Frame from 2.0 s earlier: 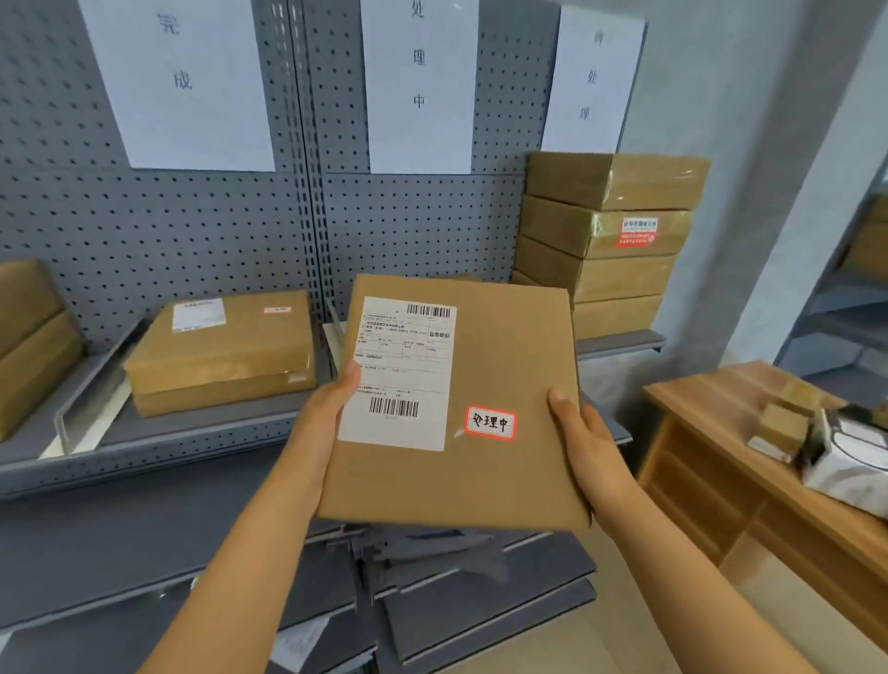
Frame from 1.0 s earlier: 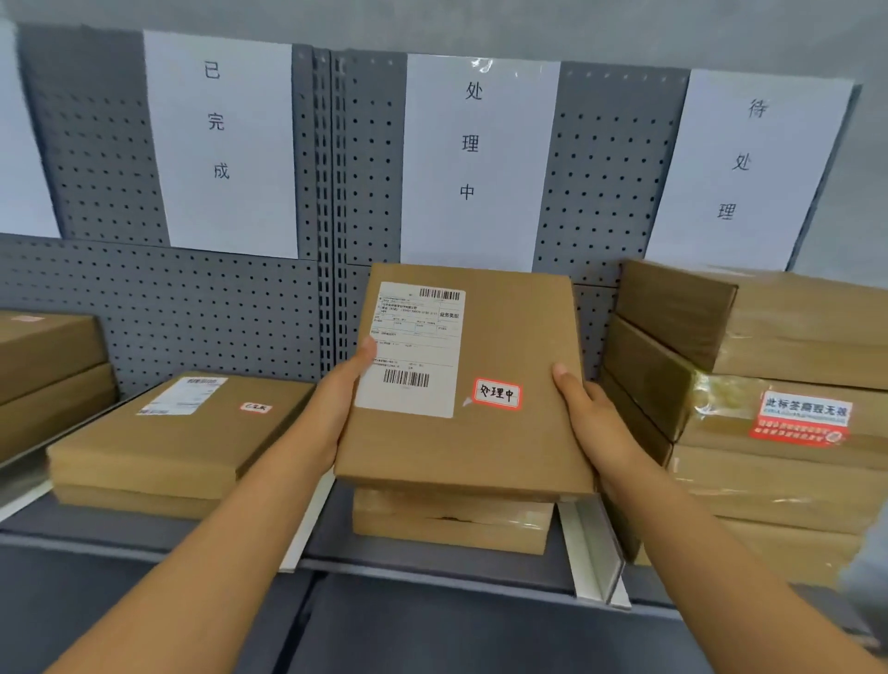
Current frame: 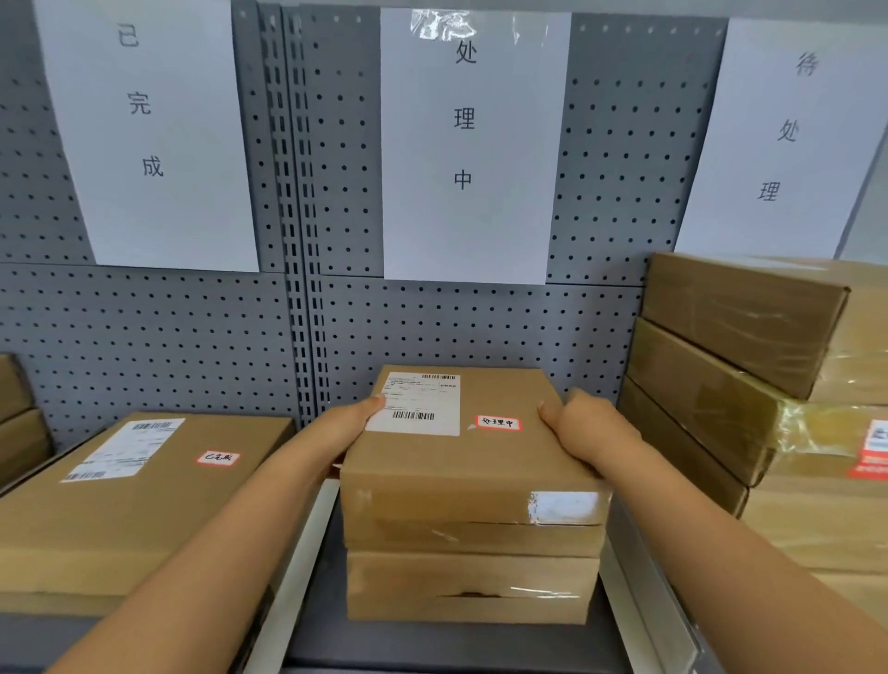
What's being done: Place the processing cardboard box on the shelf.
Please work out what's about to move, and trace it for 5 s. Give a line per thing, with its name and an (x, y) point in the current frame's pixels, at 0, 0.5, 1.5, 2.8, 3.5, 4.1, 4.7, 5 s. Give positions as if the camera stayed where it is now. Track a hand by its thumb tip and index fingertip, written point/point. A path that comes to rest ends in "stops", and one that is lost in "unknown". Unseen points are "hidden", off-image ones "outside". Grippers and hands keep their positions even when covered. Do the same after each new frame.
flat cardboard box with processing sticker: (469, 452) (487, 459) hidden hidden hidden hidden hidden hidden
left hand: (387, 397)/(387, 425) (321, 405)/(310, 379) unknown
right hand: (551, 403)/(562, 411) (395, 417)/(389, 388) unknown

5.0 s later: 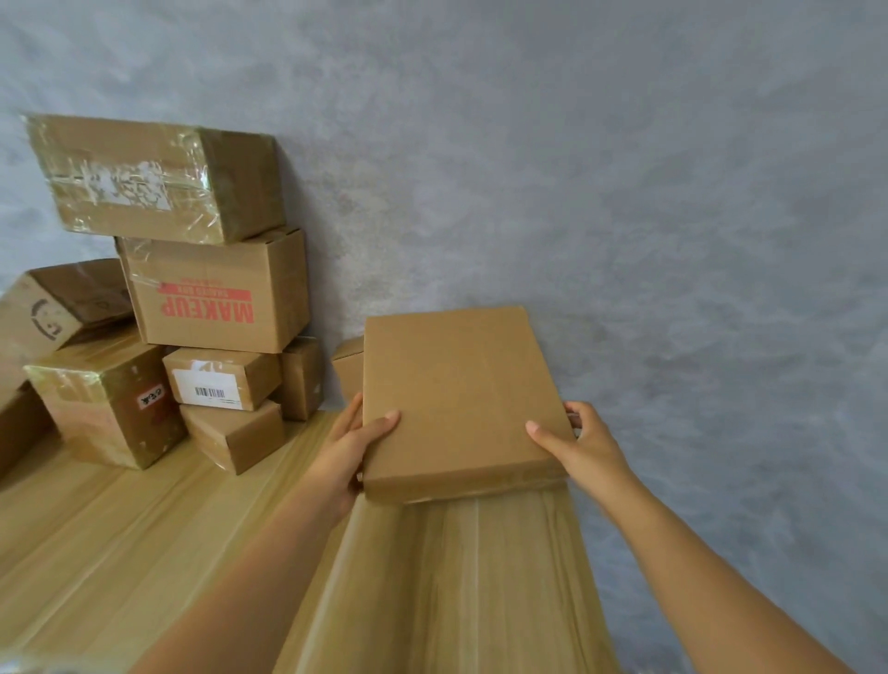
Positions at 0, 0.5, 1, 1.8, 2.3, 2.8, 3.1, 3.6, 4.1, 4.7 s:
flat cardboard box with processing sticker: (462, 403) (459, 375) (450, 294) (415, 308) (457, 356) (483, 416) (563, 488) outside hidden hidden
left hand: (405, 416)/(376, 394) (376, 382)/(368, 364) (489, 334)/(416, 305) (341, 296)/(335, 308) (342, 344)/(369, 337) (379, 368)/(399, 377) (452, 408)/(474, 418) outside unknown
right hand: (528, 422)/(551, 408) (535, 401)/(528, 408) (462, 381)/(551, 318) (523, 359)/(538, 322) (553, 338)/(537, 356) (599, 406)/(594, 414) (692, 517)/(699, 500) unknown

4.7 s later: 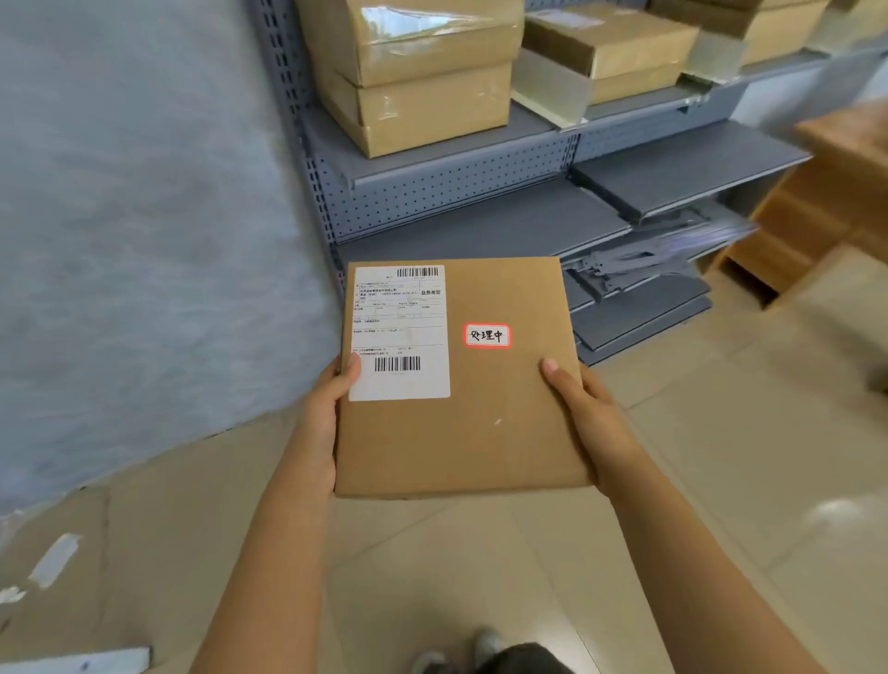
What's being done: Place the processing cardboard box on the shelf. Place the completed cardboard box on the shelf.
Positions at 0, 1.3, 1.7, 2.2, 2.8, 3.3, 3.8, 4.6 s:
flat cardboard box with processing sticker: (462, 375) (827, 86) (876, 3) outside outside outside outside outside
left hand: (365, 356)/(380, 345) (798, 45)/(794, 39) outside outside outside outside outside outside
right hand: (544, 361)/(540, 358) outside outside outside outside outside outside outside

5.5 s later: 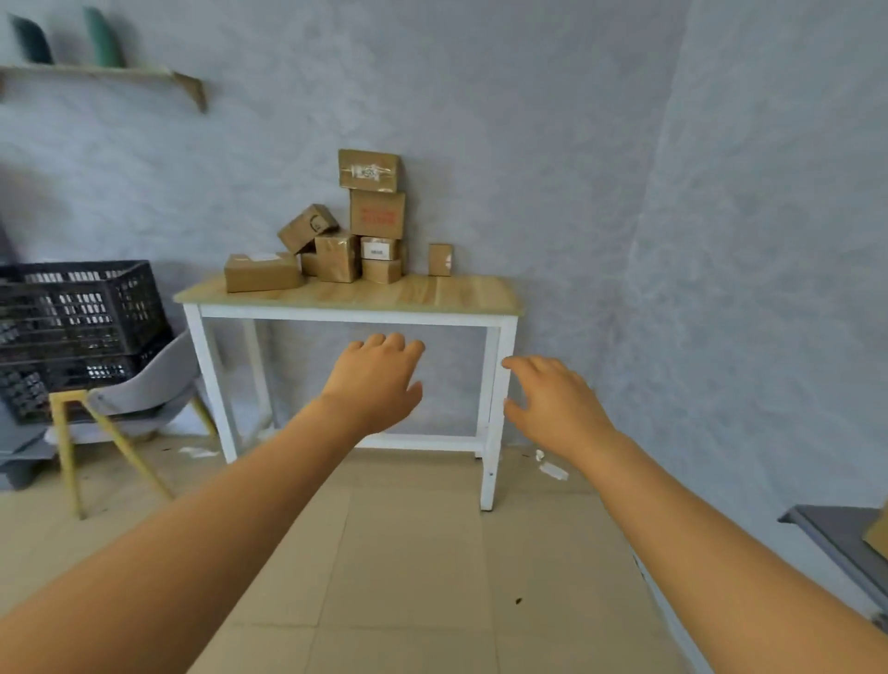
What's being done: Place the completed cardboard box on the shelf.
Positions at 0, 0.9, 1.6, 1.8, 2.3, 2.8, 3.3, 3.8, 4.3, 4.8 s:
flat cardboard box with completed sticker: (262, 272) (262, 272) (262, 272) (262, 272) (261, 269) (240, 251) (227, 228) (231, 225) (239, 207) (257, 217)
left hand: (422, 375)/(419, 341) (256, 275)/(253, 262) (237, 261)/(230, 253) (231, 261)/(224, 255) (237, 264)/(237, 278) (215, 247)/(207, 250) (201, 231)/(189, 229) (205, 229)/(197, 229) (209, 217)/(204, 213) (228, 220)/(236, 221)
right hand: (509, 394)/(506, 357) (307, 277)/(307, 263) (285, 265)/(287, 257) (280, 264)/(287, 257) (285, 262)/(295, 269) (266, 254)/(274, 258) (256, 237)/(263, 236) (259, 232)/(266, 231) (266, 214)/(271, 216) (271, 226)/(286, 231)

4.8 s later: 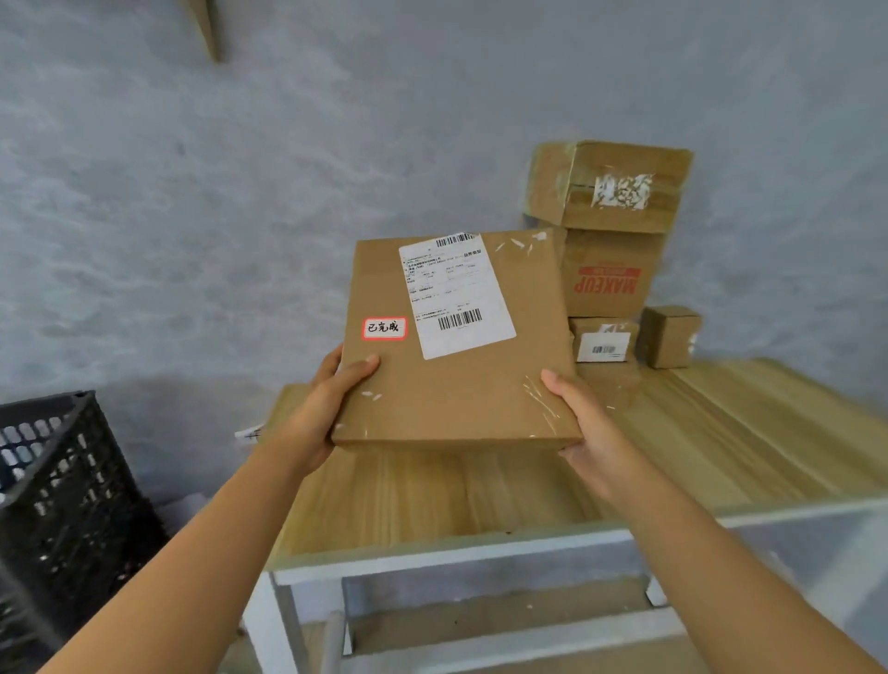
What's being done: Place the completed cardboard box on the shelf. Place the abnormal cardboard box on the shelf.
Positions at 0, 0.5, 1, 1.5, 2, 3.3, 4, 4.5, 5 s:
flat cardboard box with completed sticker: (458, 341) (867, 502) hidden hidden hidden hidden hidden hidden hidden
left hand: (380, 360)/(373, 344) (727, 487)/(722, 473) unknown
right hand: (539, 379)/(532, 367) outside unknown

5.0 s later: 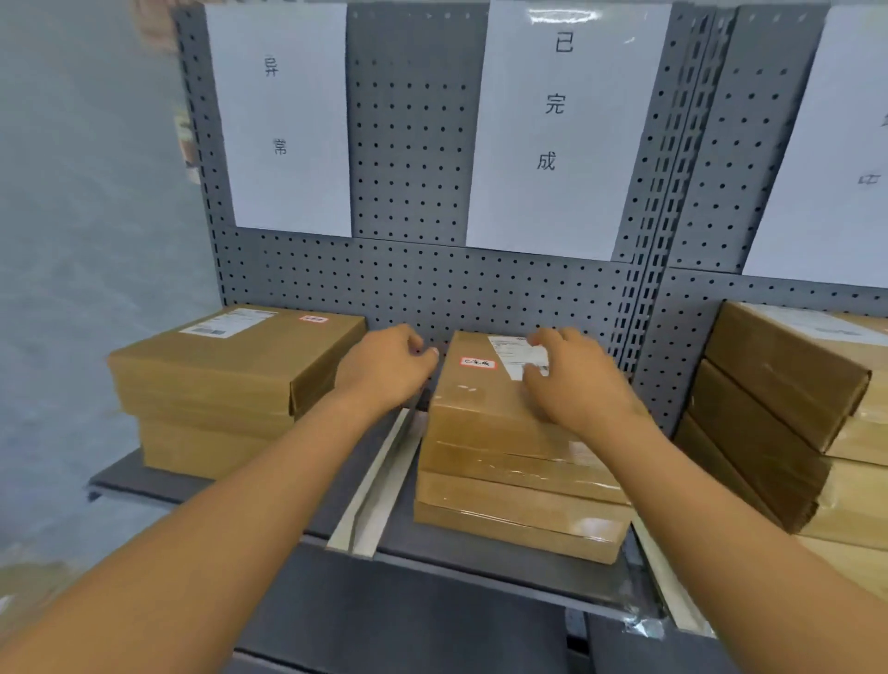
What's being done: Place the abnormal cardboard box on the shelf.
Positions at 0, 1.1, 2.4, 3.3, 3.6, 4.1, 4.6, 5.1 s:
left hand: (436, 344)/(421, 349) outside unknown
right hand: (530, 363)/(533, 334) outside unknown

